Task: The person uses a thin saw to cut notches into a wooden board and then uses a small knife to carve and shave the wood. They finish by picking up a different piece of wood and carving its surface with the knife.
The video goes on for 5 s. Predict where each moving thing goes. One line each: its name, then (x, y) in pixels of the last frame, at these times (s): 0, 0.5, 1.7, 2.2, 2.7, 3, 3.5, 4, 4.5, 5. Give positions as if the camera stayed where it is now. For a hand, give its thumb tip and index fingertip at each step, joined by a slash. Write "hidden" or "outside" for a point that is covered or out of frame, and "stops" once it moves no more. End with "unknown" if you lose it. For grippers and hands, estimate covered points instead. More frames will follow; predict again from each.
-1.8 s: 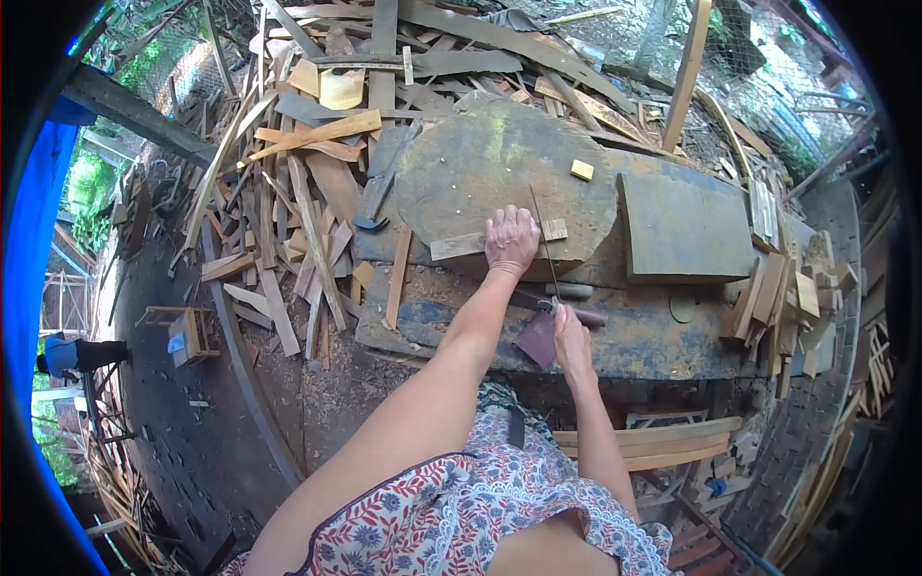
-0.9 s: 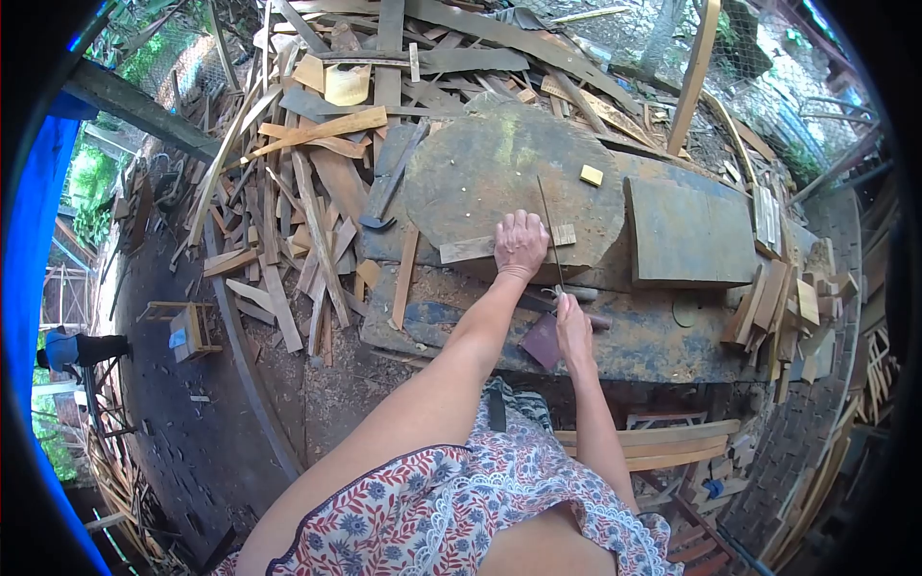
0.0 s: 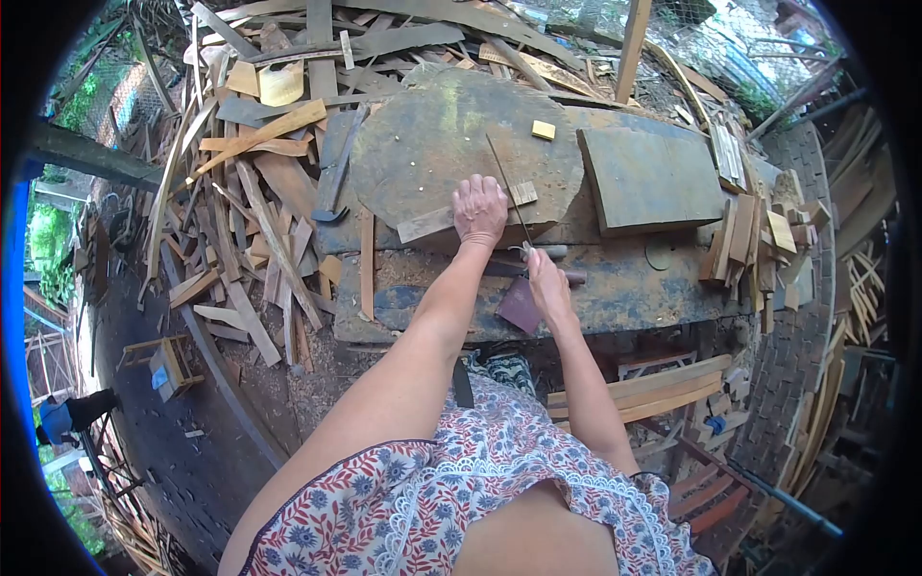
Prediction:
thin hand saw: (513, 200) (517, 206) (521, 222) (517, 211) (515, 201) (518, 224) (517, 217) (516, 218) (514, 202) (513, 203)
right hand: (532, 252)/(532, 259) (533, 258)/(533, 264) (533, 276)/(531, 282) (531, 262)/(530, 270) (530, 252)/(528, 260) (530, 275)/(529, 283) (531, 266)/(529, 274) (527, 265)/(527, 272) (525, 251)/(526, 258) (527, 262)/(526, 268)

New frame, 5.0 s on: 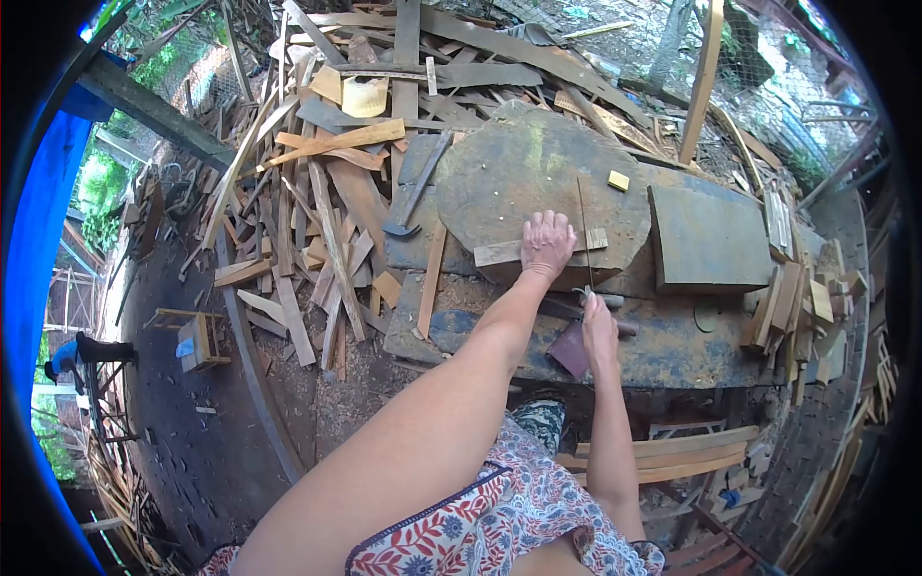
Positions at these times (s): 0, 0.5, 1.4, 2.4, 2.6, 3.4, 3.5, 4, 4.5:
thin hand saw: (586, 245) (589, 254) (590, 261) (591, 265) (591, 250) (587, 235) (588, 250) (592, 261) (591, 262)

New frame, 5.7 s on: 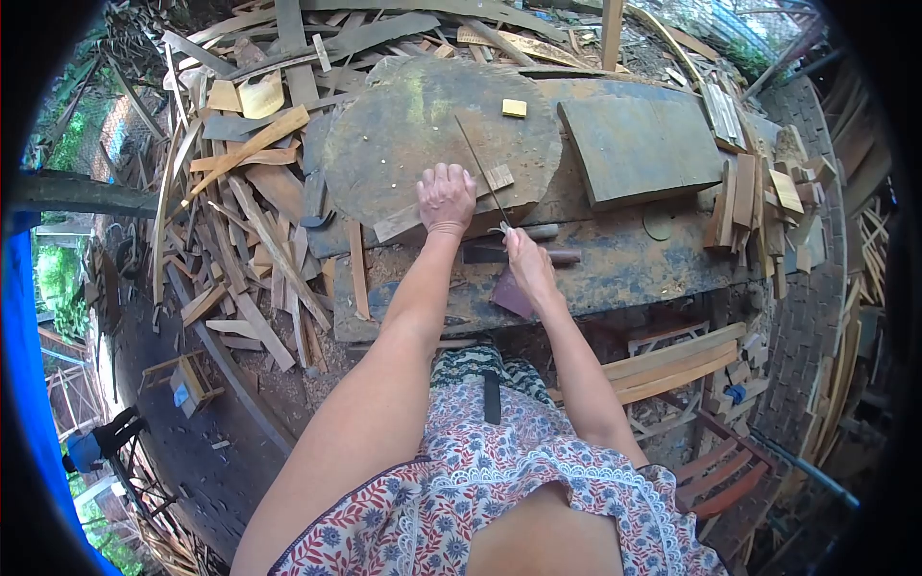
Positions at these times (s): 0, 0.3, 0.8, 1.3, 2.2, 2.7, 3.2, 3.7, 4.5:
thin hand saw: (487, 181) (489, 185) (493, 192) (490, 189) (505, 218) (495, 202) (499, 208) (500, 212) (495, 200)

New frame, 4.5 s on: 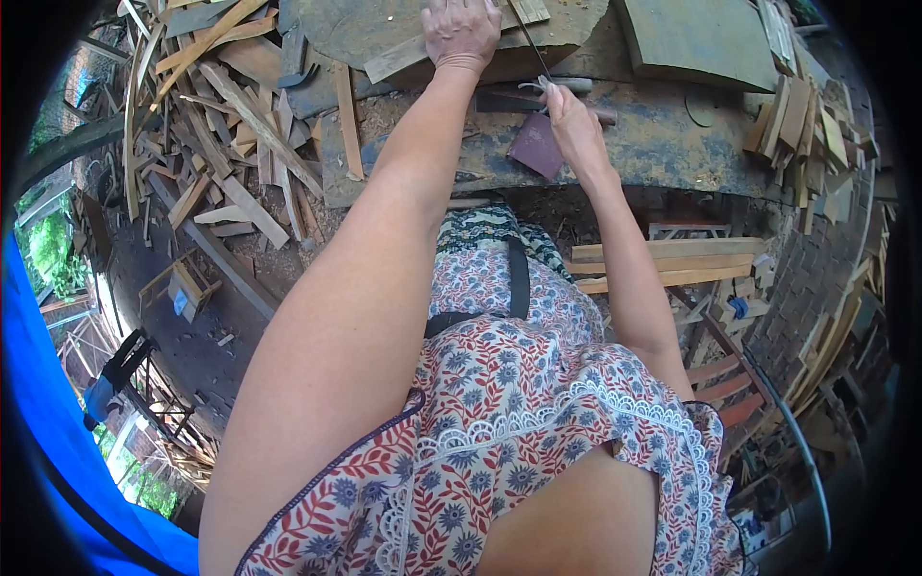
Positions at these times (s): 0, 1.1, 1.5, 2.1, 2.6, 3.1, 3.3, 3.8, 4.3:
thin hand saw: (527, 35) (531, 45) (525, 32) (510, 2) outside (511, 3) (530, 38) (523, 25) (516, 11)
right hand: (552, 87)/(550, 100) (560, 111)/(555, 126) (554, 93)/(552, 108) (543, 62)/(544, 76) (542, 51)/(541, 68) (543, 63)/(542, 78) (560, 104)/(555, 120) (554, 89)/(551, 105) (549, 77)/(547, 86)

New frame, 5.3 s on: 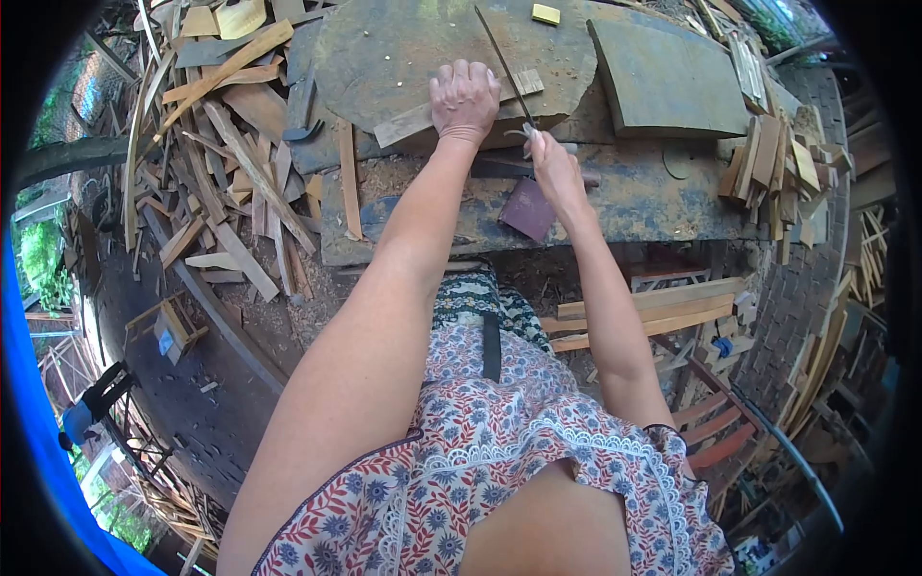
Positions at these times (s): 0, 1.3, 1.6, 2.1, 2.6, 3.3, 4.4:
thin hand saw: (511, 78) (515, 83) (527, 117) (524, 107) (521, 100) (514, 86) (611, 203)
right hand: (537, 134)/(536, 143) (541, 139)/(538, 151) (548, 187)/(544, 194) (547, 173)/(543, 184) (549, 161)/(543, 171) (540, 150)/(538, 160) (611, 265)/(588, 268)

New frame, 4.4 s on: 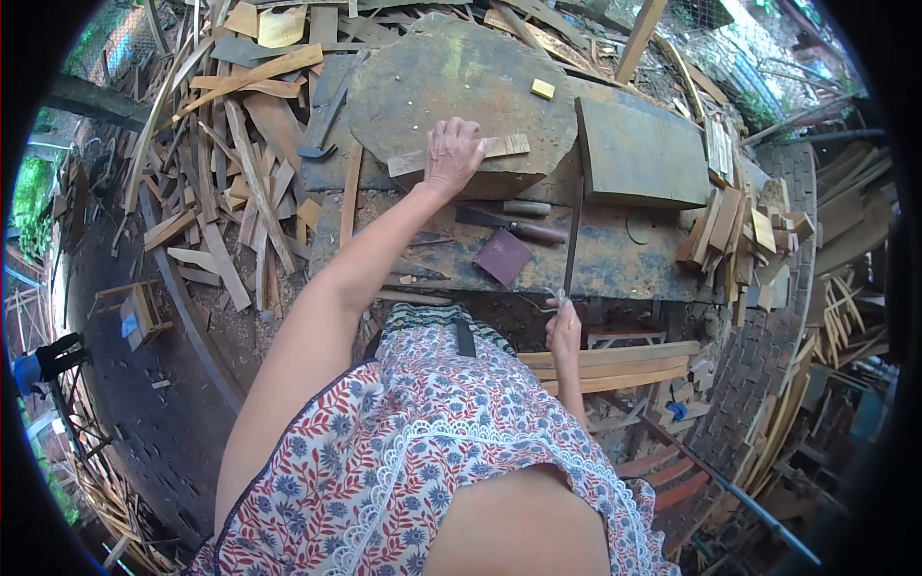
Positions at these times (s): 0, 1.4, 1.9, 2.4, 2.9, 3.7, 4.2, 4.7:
thin hand saw: (572, 249) (552, 224) (534, 146) (528, 129) (529, 130) (532, 124) (535, 167) (534, 161)
small notched wooden board: (455, 154) (479, 149) (473, 151) (473, 151) (477, 150) stops
left hand: (482, 142)/(473, 129) (480, 144)/(476, 142) (506, 134)/(495, 134) (503, 132)/(494, 132) (504, 131)/(495, 131) (514, 140)/(504, 137) stops
right hand: (568, 300)/(548, 304) (548, 284)/(538, 283) (545, 200)/(541, 206) (537, 179)/(539, 188) (535, 178)/(537, 187) (531, 170)/(533, 179) (533, 218)/(534, 226) (534, 212)/(536, 219)

